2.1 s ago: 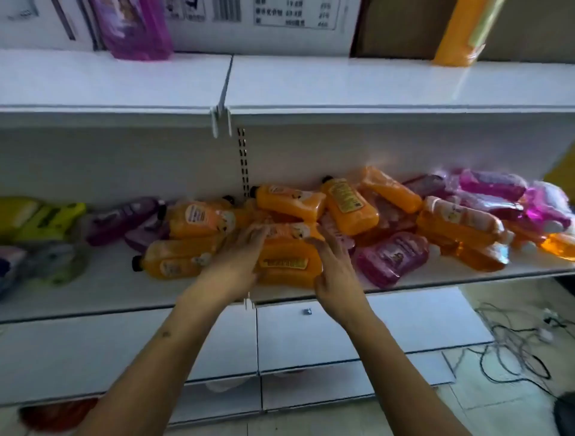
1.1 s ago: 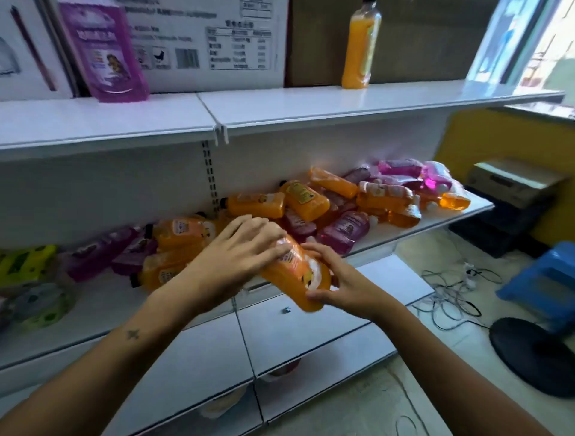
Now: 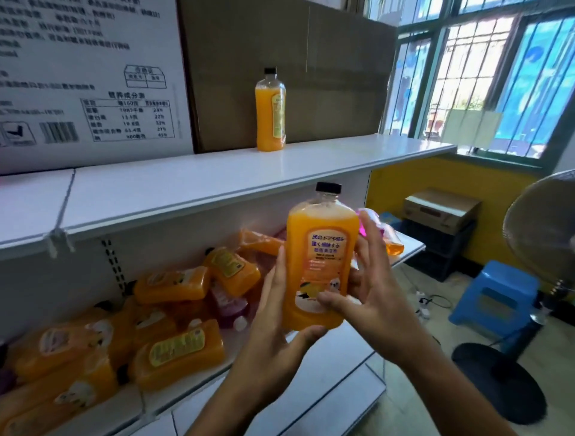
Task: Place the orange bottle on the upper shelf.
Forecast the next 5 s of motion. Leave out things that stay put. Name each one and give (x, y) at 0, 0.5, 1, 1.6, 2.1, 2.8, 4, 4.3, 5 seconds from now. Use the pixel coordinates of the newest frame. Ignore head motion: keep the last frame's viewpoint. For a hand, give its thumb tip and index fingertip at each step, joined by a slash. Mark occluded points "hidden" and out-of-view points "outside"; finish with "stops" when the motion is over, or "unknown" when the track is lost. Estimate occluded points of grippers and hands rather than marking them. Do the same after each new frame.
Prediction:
orange bottle with black cap: (320, 259) (367, 133) (321, 118) (297, 114) stops
purple-pink bottle with white cap: (283, 298) (283, 298) (283, 298) (283, 298) (283, 298) (287, 297) (269, 320) (220, 358) outside
left hand: (331, 321)/(283, 246) (373, 186)/(360, 106) (330, 156)/(315, 142) (329, 156)/(319, 161) (341, 157)/(335, 144) (293, 301)/(274, 279) (290, 335)/(243, 297) (257, 399)/(193, 351) outside
right hand: (317, 294)/(354, 214) (360, 161)/(388, 80) (327, 138)/(327, 78) (303, 131)/(300, 83) (331, 140)/(335, 95) (307, 306)/(304, 273) (275, 317)/(278, 268) (217, 396)/(210, 297) unknown

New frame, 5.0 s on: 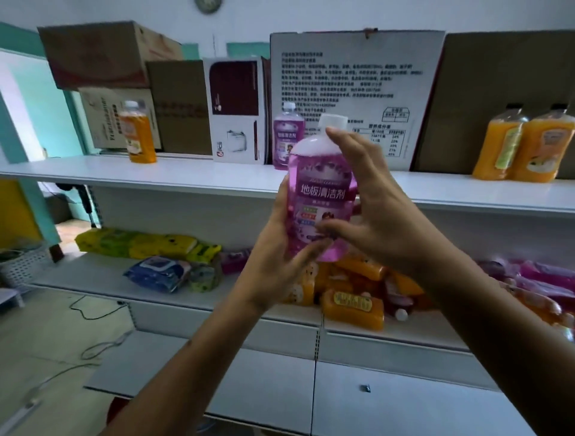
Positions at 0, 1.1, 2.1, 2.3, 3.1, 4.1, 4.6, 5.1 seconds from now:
purple-pink bottle with white cap: (321, 193) (319, 145) stops
orange bottle with black cap: (353, 308) (353, 308) (353, 308) (353, 308) (354, 307) (351, 307) (336, 289) (217, 279)
left hand: (332, 237)/(294, 176) (296, 180)/(292, 186) (293, 179)/(290, 179) (298, 178)/(286, 162) (344, 311)/(335, 293) (348, 300)/(347, 288) (347, 298)/(326, 286) (234, 310)/(189, 282)
right hand: (321, 222)/(329, 129) (326, 162)/(314, 110) (330, 149)/(333, 105) (369, 165)/(380, 131) (385, 310)/(384, 296) (369, 302)/(361, 288) (360, 287)/(347, 283) (238, 277)/(237, 223)

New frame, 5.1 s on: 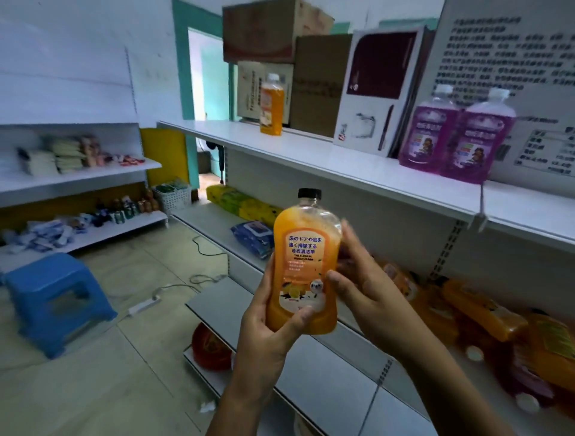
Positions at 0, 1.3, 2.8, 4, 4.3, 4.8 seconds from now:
orange bottle with black cap: (304, 265) outside outside hidden hidden outside
orange bottle with black cap: (550, 349) (550, 349) (550, 349) (554, 349) (547, 335) outside

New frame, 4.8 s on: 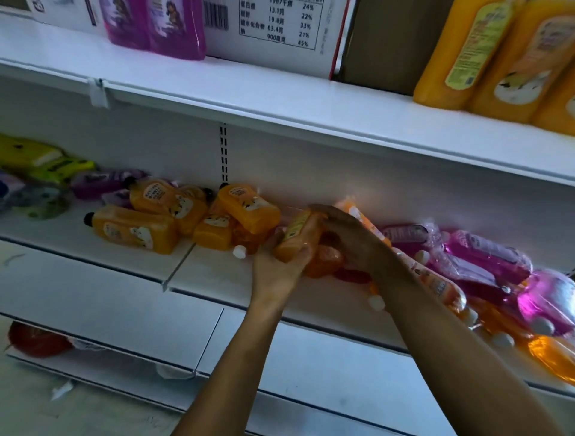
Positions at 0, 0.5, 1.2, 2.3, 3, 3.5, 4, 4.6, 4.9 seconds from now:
orange bottle with black cap: (301, 236) (319, 272) outside outside outside outside outside outside outside
left hand: (309, 242)/(299, 229) (277, 290)/(301, 277) outside/(569, 234) outside outside outside outside outside (573, 301)/outside
right hand: (319, 222)/(308, 208) (344, 246)/(346, 205) outside unknown

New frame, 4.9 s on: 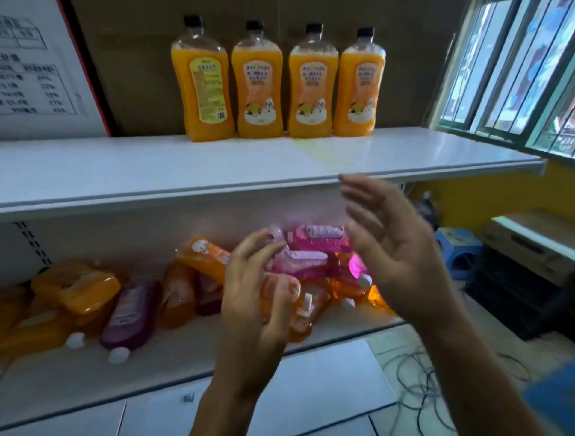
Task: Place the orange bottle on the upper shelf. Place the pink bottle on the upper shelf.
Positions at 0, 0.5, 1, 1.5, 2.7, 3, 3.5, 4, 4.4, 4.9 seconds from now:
clear amber bottle with white cap: (280, 295) (280, 295) (271, 296) (266, 302) hidden hidden hidden hidden hidden outside
left hand: (285, 275)/(287, 243) (256, 321)/(248, 272) (263, 306)/(270, 264) (273, 327)/(245, 283) unknown
right hand: (346, 227)/(344, 181) (284, 327)/(297, 292) (290, 321)/(299, 289) (257, 308)/(287, 269) unknown

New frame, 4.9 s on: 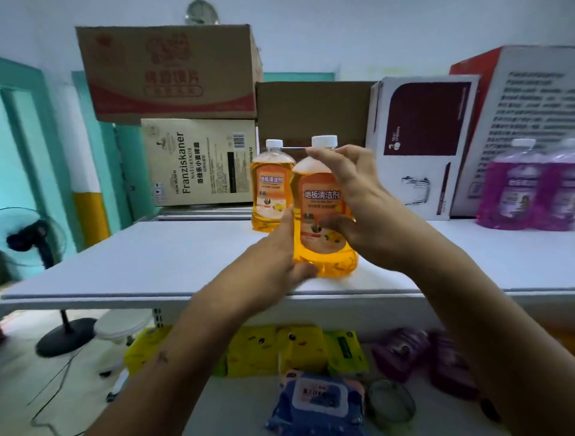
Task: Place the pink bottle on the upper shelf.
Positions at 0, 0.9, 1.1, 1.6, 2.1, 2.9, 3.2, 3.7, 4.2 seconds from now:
clear amber bottle with white cap: (324, 211) (324, 189) (324, 189) (326, 198) (326, 198) hidden hidden hidden hidden
left hand: (324, 263)/(306, 208) (316, 260)/(304, 246) (315, 259)/(304, 248) (330, 250)/(334, 219) outside outside outside outside outside
right hand: (323, 221)/(304, 148) (331, 201)/(314, 152) (336, 202)/(315, 150) (372, 251)/(369, 205) outside outside outside outside outside

